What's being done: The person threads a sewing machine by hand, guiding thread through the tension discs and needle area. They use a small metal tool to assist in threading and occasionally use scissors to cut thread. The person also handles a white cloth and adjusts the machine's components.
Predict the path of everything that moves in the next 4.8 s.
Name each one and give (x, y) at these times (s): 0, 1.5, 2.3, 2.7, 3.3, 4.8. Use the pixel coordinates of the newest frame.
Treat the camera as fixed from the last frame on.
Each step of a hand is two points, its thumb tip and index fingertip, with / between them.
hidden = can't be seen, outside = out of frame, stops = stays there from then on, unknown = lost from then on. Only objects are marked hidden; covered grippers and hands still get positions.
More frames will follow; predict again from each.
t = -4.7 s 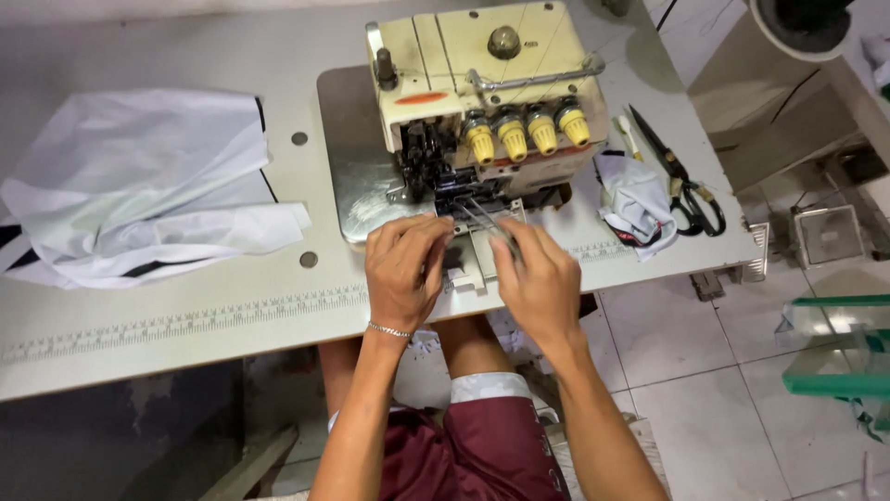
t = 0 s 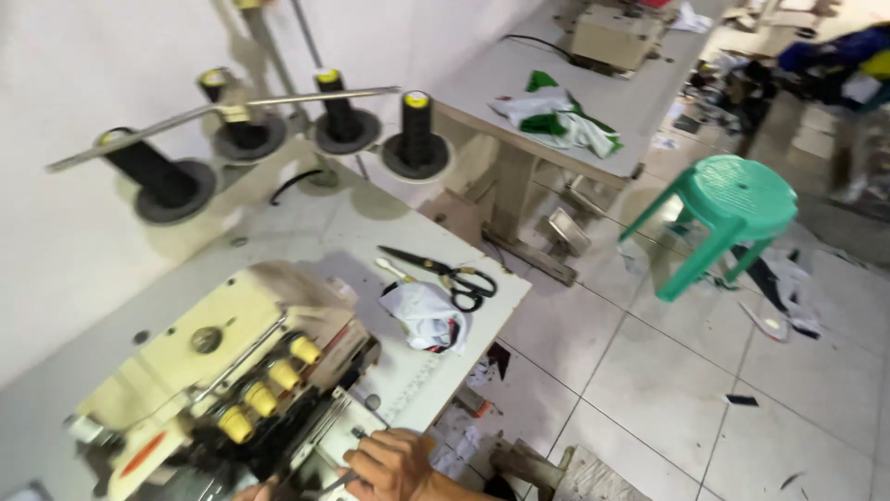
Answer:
metal tweezers: (341, 482) (358, 453) (310, 439) (333, 445) outside (279, 465)
left hand: (263, 491)/(276, 470) outside outside (282, 494)/(286, 490) outside outside
right hand: (337, 461)/(350, 462) (352, 463)/(351, 450) (294, 473)/(292, 473) (313, 489)/(315, 484) outside/(284, 495) (276, 474)/(275, 474)

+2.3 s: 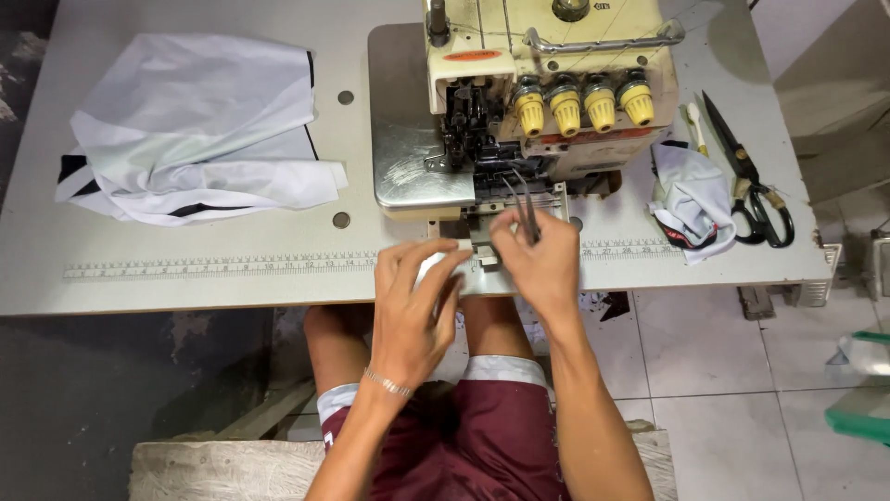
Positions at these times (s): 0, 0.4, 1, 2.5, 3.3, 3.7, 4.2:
metal tweezers: (528, 213) (548, 236) (489, 240) (483, 209) (478, 207) stops
left hand: (460, 275)/(472, 249) (495, 230)/(501, 231) (456, 214)/(459, 209) (378, 215)/(386, 223) stops
right hand: (494, 226)/(493, 224) (504, 253)/(506, 250) (506, 256)/(505, 232) (476, 213)/(477, 213) (476, 212)/(476, 212) (476, 210)/(477, 208) (477, 208)/(478, 203)

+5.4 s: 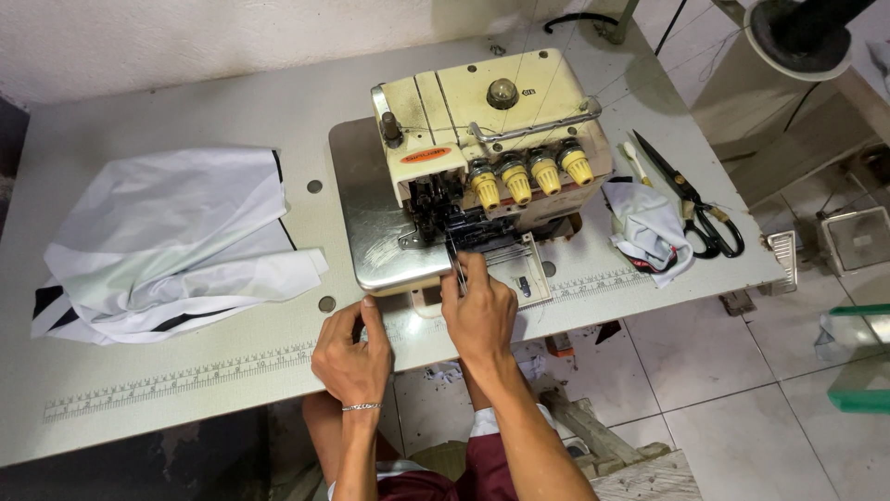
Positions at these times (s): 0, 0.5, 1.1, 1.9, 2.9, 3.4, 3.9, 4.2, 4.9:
metal tweezers: (458, 267) (459, 253) (479, 271) (464, 253) (487, 265) (479, 254) (481, 255) (485, 261) (485, 271)
left hand: (364, 301)/(369, 307) (364, 299)/(372, 308) (367, 304)/(372, 313) (365, 303)/(372, 312) (457, 256)/(439, 250) (452, 268)/(440, 265) (450, 247)/(448, 224) (447, 233)/(448, 232) (445, 231)/(444, 224)
right hand: (454, 271)/(460, 259) (459, 261)/(461, 256) (469, 276)/(474, 272) (463, 262)/(464, 260) (487, 280)/(488, 277) (473, 256)/(477, 252) (483, 263)/(482, 262) (493, 270)/(491, 269) (481, 273)/(483, 269)

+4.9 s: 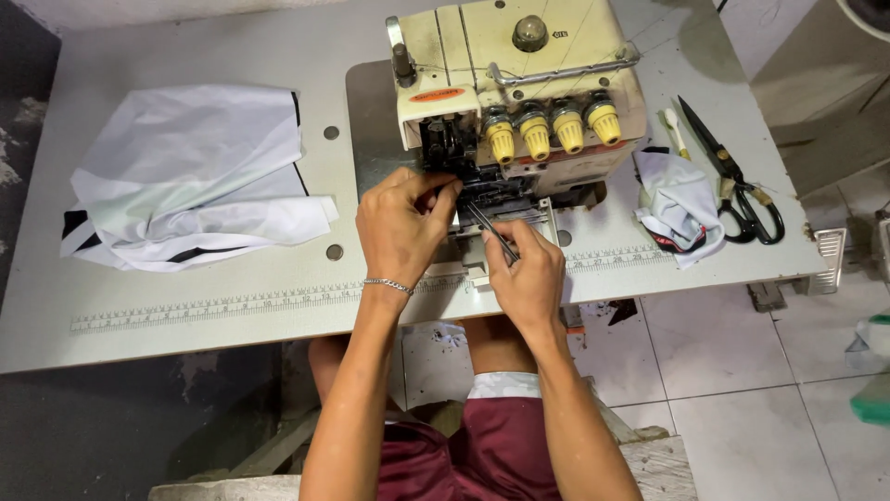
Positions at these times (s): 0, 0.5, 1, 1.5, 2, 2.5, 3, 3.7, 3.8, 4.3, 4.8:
metal tweezers: (494, 234) (490, 227) (489, 229) (512, 214) (531, 223) (534, 230) (717, 121) (663, 81) (666, 88) (658, 98) hidden
left hand: (454, 187)/(453, 179) (454, 188)/(451, 179) (454, 187)/(452, 181) (439, 183)/(440, 184) (461, 226)/(462, 226) (471, 256)/(475, 257) (475, 266)/(476, 264) (500, 243)/(498, 242) stops
right hand: (489, 236)/(491, 232) (487, 231)/(489, 230) (484, 235)/(486, 235) (513, 228)/(513, 219) (531, 240)/(533, 234) (535, 249)/(536, 242) (685, 114)/(674, 114) (644, 93)/(638, 85) (641, 98)/(633, 80) (637, 119)/(640, 81) (643, 86)/(636, 110)

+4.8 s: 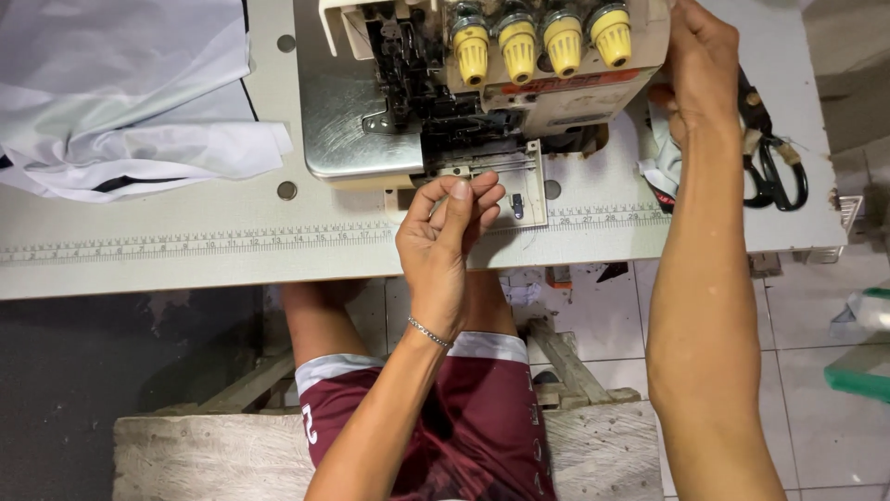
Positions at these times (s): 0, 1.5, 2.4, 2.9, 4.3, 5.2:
metal tweezers: hidden hidden (526, 194) (504, 178) (463, 121) (461, 119)
left hand: (465, 190)/(466, 188) (492, 123)/(498, 122) (462, 141)/(488, 144) (452, 146)/(486, 144) (468, 146)/(492, 137) (471, 150)/(486, 135)
right hand: (666, 2)/(653, 34) (655, 20)/(643, 3) (529, 202)/(543, 181) (539, 187)/(524, 173) (484, 133)/(470, 121) (477, 130)/(465, 117)

